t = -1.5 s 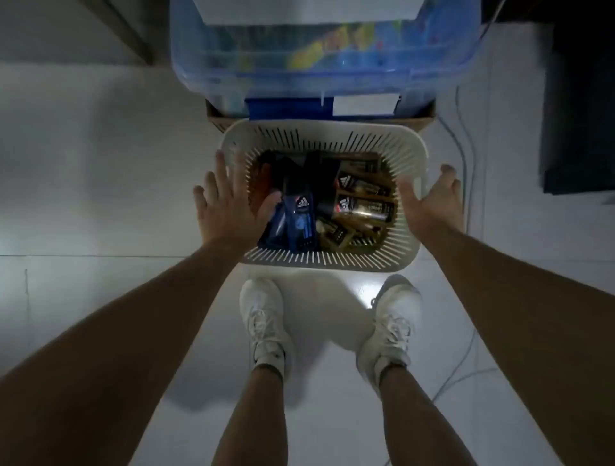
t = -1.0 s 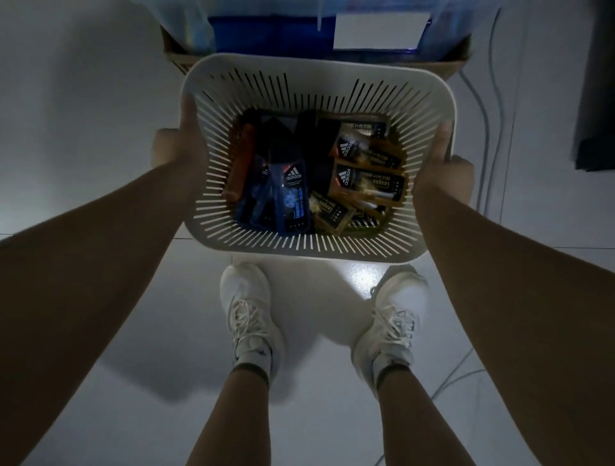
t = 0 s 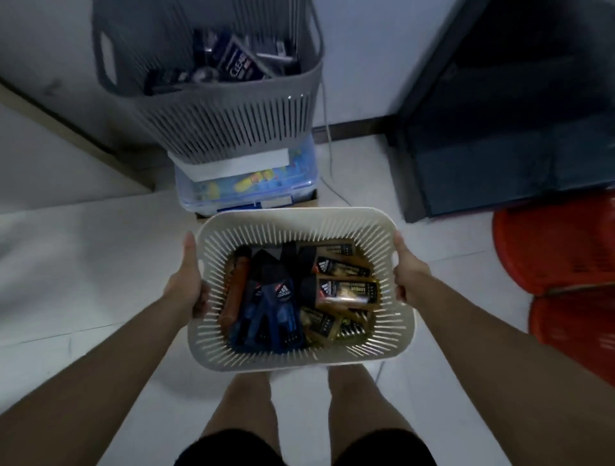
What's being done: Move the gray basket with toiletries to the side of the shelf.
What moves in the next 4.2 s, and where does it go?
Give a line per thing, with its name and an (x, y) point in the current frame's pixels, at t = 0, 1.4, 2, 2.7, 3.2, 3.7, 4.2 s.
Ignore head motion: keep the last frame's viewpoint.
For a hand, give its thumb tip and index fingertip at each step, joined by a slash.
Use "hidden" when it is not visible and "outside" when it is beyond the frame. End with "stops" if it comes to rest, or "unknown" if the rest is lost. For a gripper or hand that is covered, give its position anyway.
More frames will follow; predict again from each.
white slotted plastic basket: (301, 288) outside outside outside outside outside outside

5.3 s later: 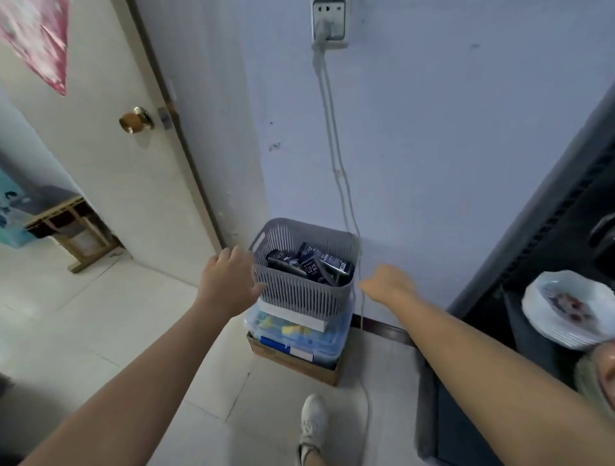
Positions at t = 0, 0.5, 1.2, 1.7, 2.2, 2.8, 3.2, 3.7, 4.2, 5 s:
gray slotted plastic basket: (305, 266) (305, 266) (313, 287) (295, 295) (335, 403) outside hidden hidden hidden hidden
left hand: (265, 279)/(250, 253) (265, 223)/(251, 230) (261, 225)/(263, 244) (255, 206)/(249, 237) (300, 248)/(289, 294) outside unknown
right hand: (365, 285)/(373, 285) (344, 244)/(354, 255) (344, 245)/(359, 267) (358, 259)/(341, 275) outside unknown

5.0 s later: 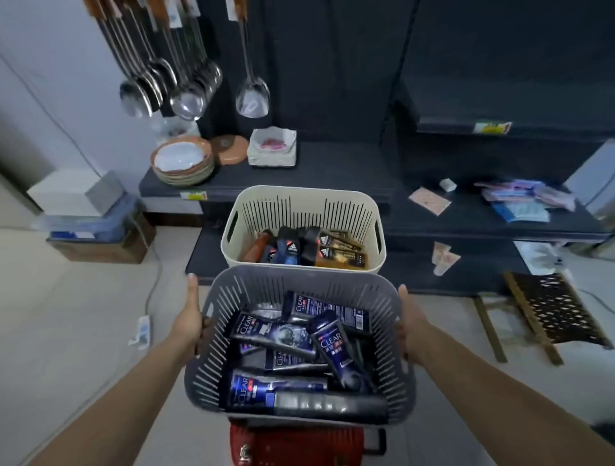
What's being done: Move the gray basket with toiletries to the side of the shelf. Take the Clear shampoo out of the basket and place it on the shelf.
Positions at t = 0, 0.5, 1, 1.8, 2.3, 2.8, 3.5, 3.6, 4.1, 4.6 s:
gray slotted plastic basket: (300, 346) (299, 347) (301, 348) (318, 348) stops
blue Clear shampoo bottle: (272, 333) (272, 333) (272, 333) (272, 333) (272, 333) (263, 340) (288, 293) (315, 267) (503, 152) outside
blue Clear shampoo bottle: (338, 352) (338, 352) (338, 352) (338, 352) (341, 358) (333, 331) (376, 268) (401, 253) (594, 169) outside
left hand: (194, 273)/(202, 322) (219, 287)/(218, 332) (224, 298)/(214, 323) (278, 367)/(246, 366) (294, 355)/(275, 358) (299, 333)/(293, 346) (339, 289)/(288, 290) (369, 272)/(312, 266) (532, 178)/(497, 158) outside
right hand: (399, 285)/(372, 313) (393, 295)/(396, 317) (361, 313)/(377, 316) (323, 331)/(332, 311) (327, 359)/(337, 304) (334, 350)/(331, 327) (359, 237)/(358, 234) (382, 212)/(375, 213) (587, 129)/(579, 126) outside

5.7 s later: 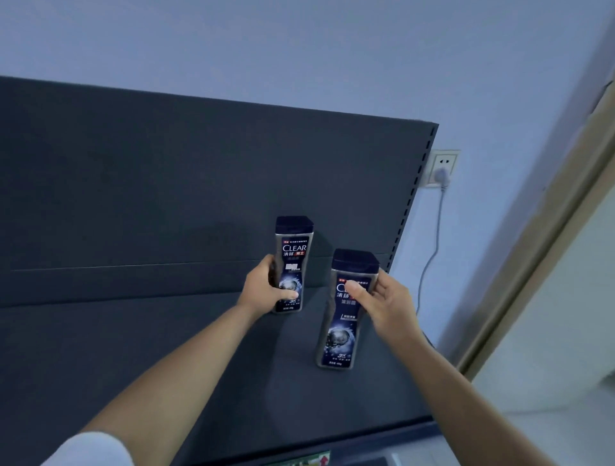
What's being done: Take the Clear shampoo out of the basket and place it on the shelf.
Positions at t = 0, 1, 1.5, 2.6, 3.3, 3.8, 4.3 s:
blue Clear shampoo bottle: (292, 264) (288, 235) stops
blue Clear shampoo bottle: (346, 309) (285, 272) (295, 275) hidden hidden hidden hidden
left hand: (296, 298)/(284, 271) (250, 294)/(235, 253) (291, 294)/(280, 270) unknown
right hand: (346, 285)/(347, 269) (281, 252)/(282, 239) (293, 255)/(293, 243) unknown

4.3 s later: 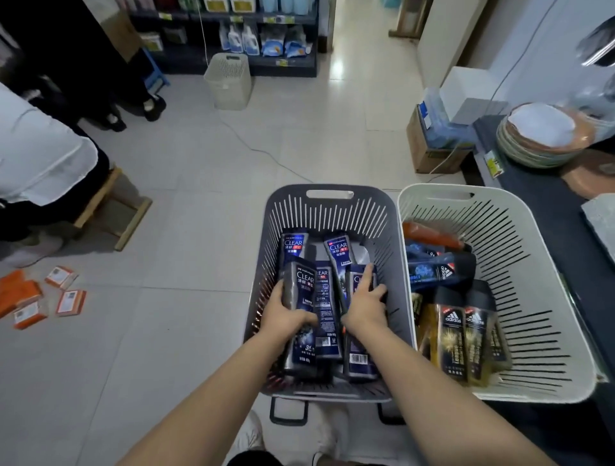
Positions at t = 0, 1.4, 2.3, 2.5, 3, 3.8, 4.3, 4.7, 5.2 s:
blue Clear shampoo bottle: (301, 317) (304, 314) outside hidden hidden hidden hidden hidden hidden
blue Clear shampoo bottle: (359, 322) (346, 326) outside hidden hidden hidden hidden hidden hidden
left hand: (326, 326)/(287, 282) (320, 321)/(285, 288) outside/(572, 411) unknown
right hand: (349, 315)/(377, 263) (332, 295)/(348, 300) outside unknown

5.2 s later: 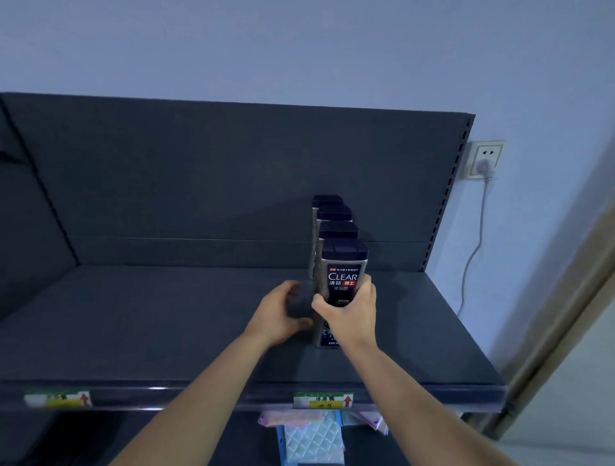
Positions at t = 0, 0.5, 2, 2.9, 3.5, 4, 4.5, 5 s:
blue Clear shampoo bottle: hidden hidden hidden hidden hidden hidden outside (371, 462)
blue Clear shampoo bottle: hidden hidden hidden hidden hidden hidden outside (461, 389)
left hand: (312, 322)/(300, 286) outside unknown
right hand: (317, 302)/(341, 284) (174, 464)/(204, 380) unknown

